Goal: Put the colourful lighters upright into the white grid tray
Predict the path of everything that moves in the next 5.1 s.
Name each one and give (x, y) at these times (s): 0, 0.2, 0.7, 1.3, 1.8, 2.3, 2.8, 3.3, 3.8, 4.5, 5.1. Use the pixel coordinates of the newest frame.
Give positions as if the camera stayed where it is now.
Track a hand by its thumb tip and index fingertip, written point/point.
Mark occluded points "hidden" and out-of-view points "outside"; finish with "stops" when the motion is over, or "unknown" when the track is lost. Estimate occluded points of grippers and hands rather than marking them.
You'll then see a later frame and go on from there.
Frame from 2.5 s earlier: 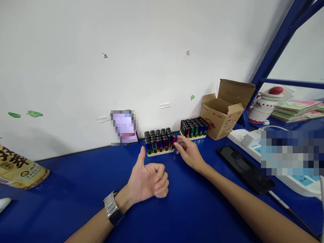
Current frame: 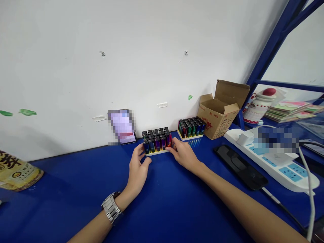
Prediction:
pink and yellow lighter: (169, 140) (169, 141) (176, 141) (169, 142) (167, 144) (172, 143) stops
left hand: (149, 157)/(145, 143) (149, 157)/(145, 143) (149, 157)/(145, 143) (149, 157)/(145, 143) (149, 157)/(145, 143) (150, 157)/(145, 142) (149, 157)/(144, 142) (149, 157)/(144, 143) (149, 157)/(144, 143) (149, 157)/(145, 143) (154, 152)/(148, 143)
right hand: (167, 147)/(173, 149) (168, 148)/(172, 150) (173, 145)/(173, 140) (173, 146)/(172, 146) (167, 149)/(169, 149) (168, 146)/(170, 143) (170, 145)/(170, 142) (171, 145)/(171, 145) (173, 145)/(172, 146) (175, 150)/(173, 140) (175, 149)/(174, 135)

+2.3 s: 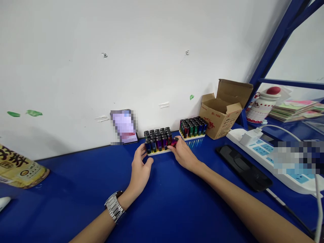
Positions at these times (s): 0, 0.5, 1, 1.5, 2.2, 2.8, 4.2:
white grid tray of lighters: (158, 142) (158, 142) (158, 142) (158, 142) (158, 142) (161, 143) (166, 144)
left hand: (151, 157)/(146, 142) (150, 157)/(145, 142) (150, 157)/(145, 142) (150, 157)/(145, 143) (150, 157)/(146, 143) (155, 152)/(149, 143) (153, 131)/(152, 134)
right hand: (169, 145)/(172, 143) (171, 145)/(171, 142) (172, 145)/(172, 145) (174, 145)/(174, 146) (176, 149)/(174, 140) (176, 149)/(175, 135) (178, 146)/(177, 135)

